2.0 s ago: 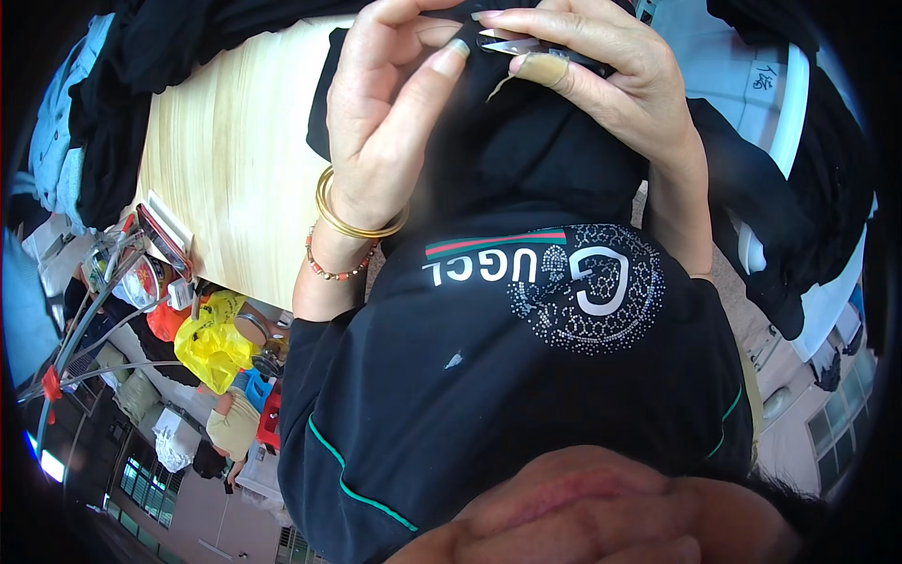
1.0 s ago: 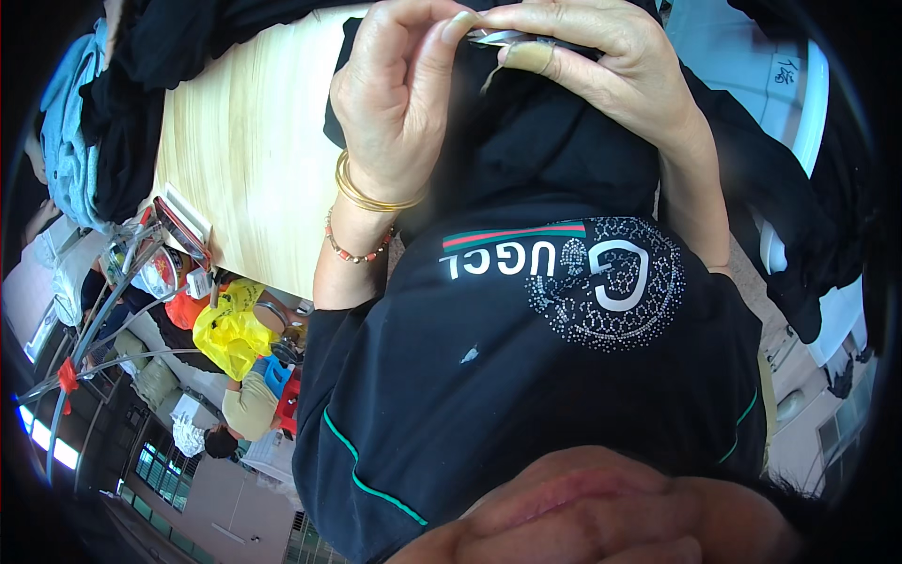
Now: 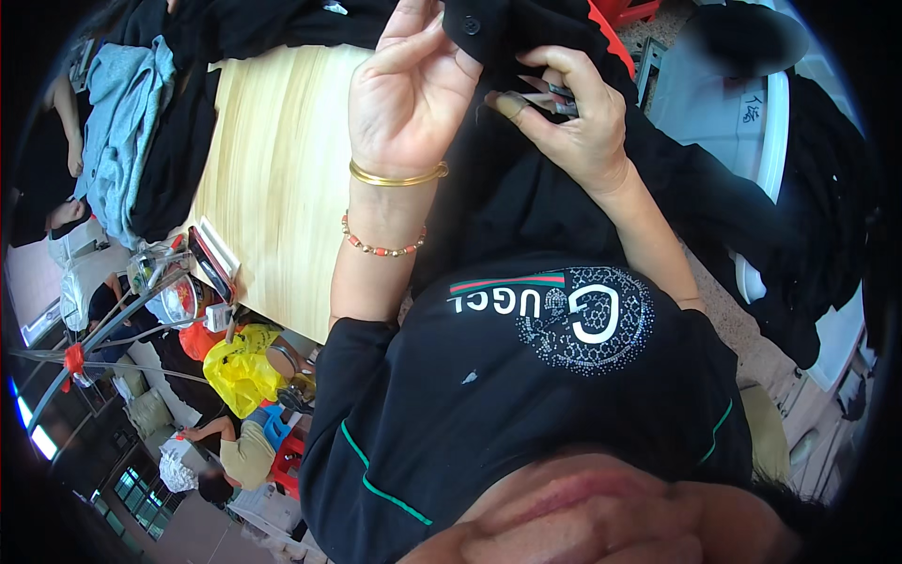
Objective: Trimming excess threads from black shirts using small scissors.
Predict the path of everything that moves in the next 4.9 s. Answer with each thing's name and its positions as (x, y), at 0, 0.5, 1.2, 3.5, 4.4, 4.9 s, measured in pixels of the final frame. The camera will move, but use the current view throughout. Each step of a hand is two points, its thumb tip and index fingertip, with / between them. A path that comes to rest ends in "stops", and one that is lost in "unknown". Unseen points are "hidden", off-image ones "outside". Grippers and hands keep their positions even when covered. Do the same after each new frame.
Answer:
small thread scissors: (552, 99) (537, 76) (757, 127) (643, 100) (592, 111) (596, 106)
black buttoned shirt: (500, 63) (493, 49) (581, 59) (562, 125) (539, 133) (537, 134)
left hand: (435, 22)/outside (404, 19)/outside (466, 20)/outside (495, 120)/(522, 106) (535, 82)/(556, 94) (536, 84)/(556, 96)
right hand: (497, 103)/(520, 56) (492, 67)/(509, 40) (731, 107)/(720, 79) (612, 104)/(623, 79) (573, 117)/(569, 76) (567, 113)/(565, 71)

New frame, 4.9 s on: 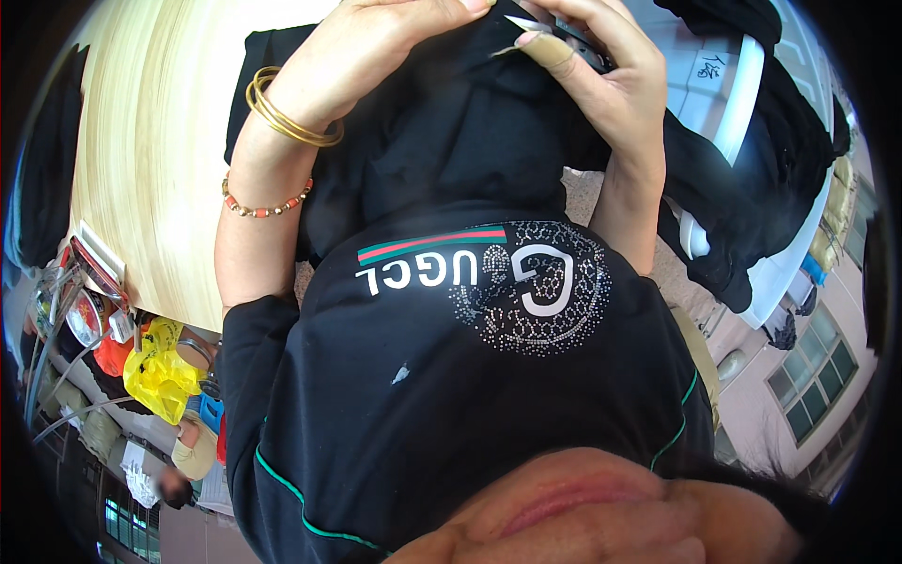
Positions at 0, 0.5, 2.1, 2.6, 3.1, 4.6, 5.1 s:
small thread scissors: (557, 35) (629, 11) (649, 30) (636, 38) (596, 27) hidden hidden
black buttoned shirt: (465, 63) (492, 29) hidden hidden hidden hidden hidden
black buttoned shirt: hidden hidden hidden hidden hidden (436, 25) (434, 45)
left hand: outside/(497, 16) outside unknown
right hand: (513, 39)/outside outside/(603, 0) (648, 43)/(652, 15) (635, 42)/(633, 15) (594, 36)/(592, 13) (627, 59)/(626, 27) unknown

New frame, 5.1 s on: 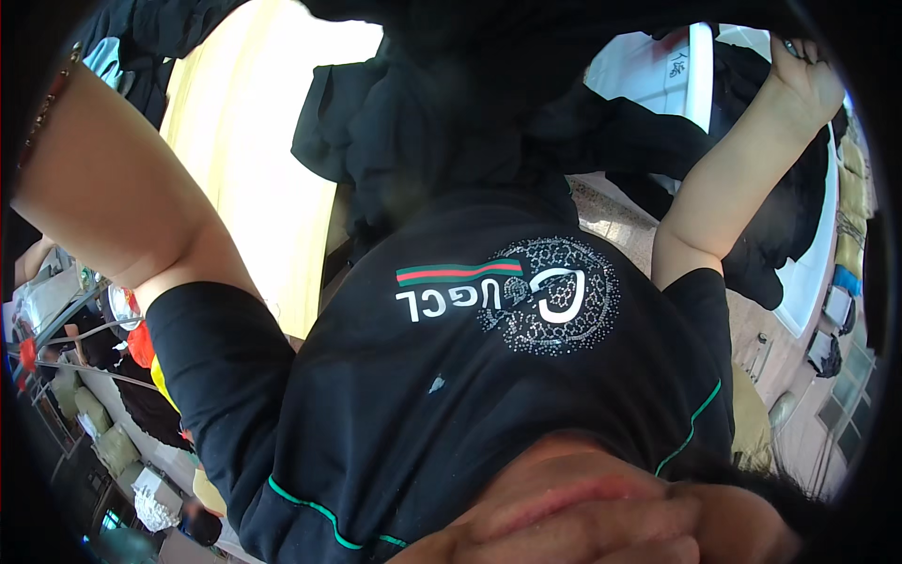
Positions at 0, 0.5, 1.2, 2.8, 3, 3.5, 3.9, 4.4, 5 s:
small thread scissors: hidden hidden (563, 108) (521, 79) (519, 79) (597, 77) (589, 99) (575, 98) (522, 92)
black buttoned shirt: (428, 67) (416, 71) (399, 122) (427, 134) (425, 137) (441, 117) (448, 110) (449, 105) (437, 116)

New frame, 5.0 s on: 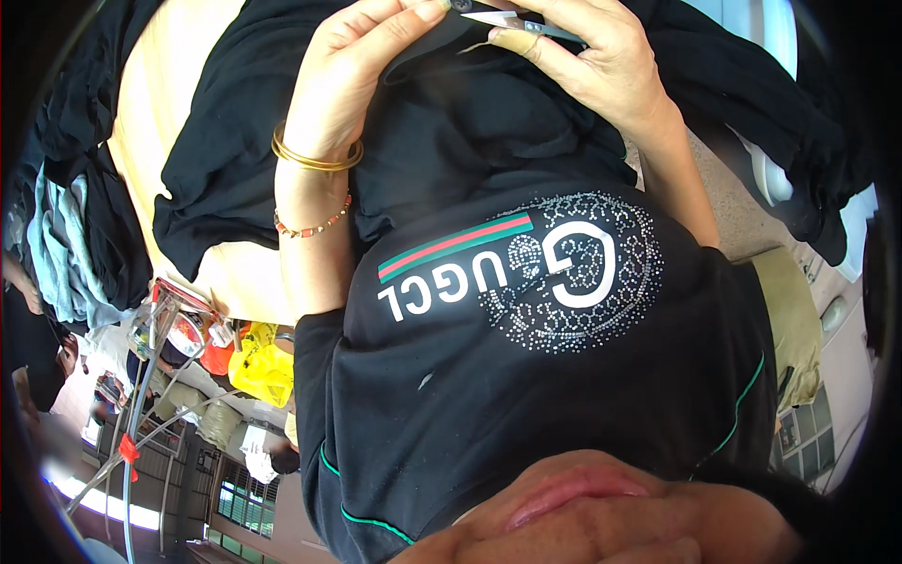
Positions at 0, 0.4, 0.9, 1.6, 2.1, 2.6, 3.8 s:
small thread scissors: (519, 24) (590, 5) (551, 15) outside outside outside outside
black buttoned shirt: (402, 85) (394, 84) (295, 119) (320, 95) (329, 78) (300, 88) (276, 112)
left hand: (410, 12)/(427, 0) (361, 37)/(374, 24) (434, 31)/(447, 0) (489, 27)/outside (525, 44)/outside outside outside
right hand: (505, 40)/outside (528, 1)/outside (506, 38)/(505, 1) outside outside (533, 5)/outside outside

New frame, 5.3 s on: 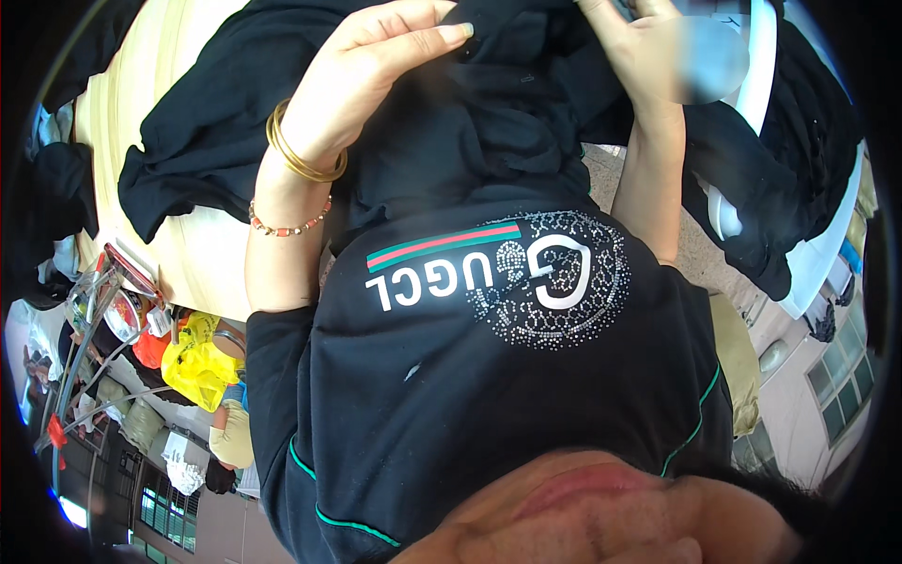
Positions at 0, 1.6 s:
small thread scissors: (624, 7) (609, 20)
black buttoned shirt: (289, 78) (146, 50)
left hand: (434, 32)/(464, 18) (108, 48)/(103, 32)
right hand: outside (599, 26)/outside

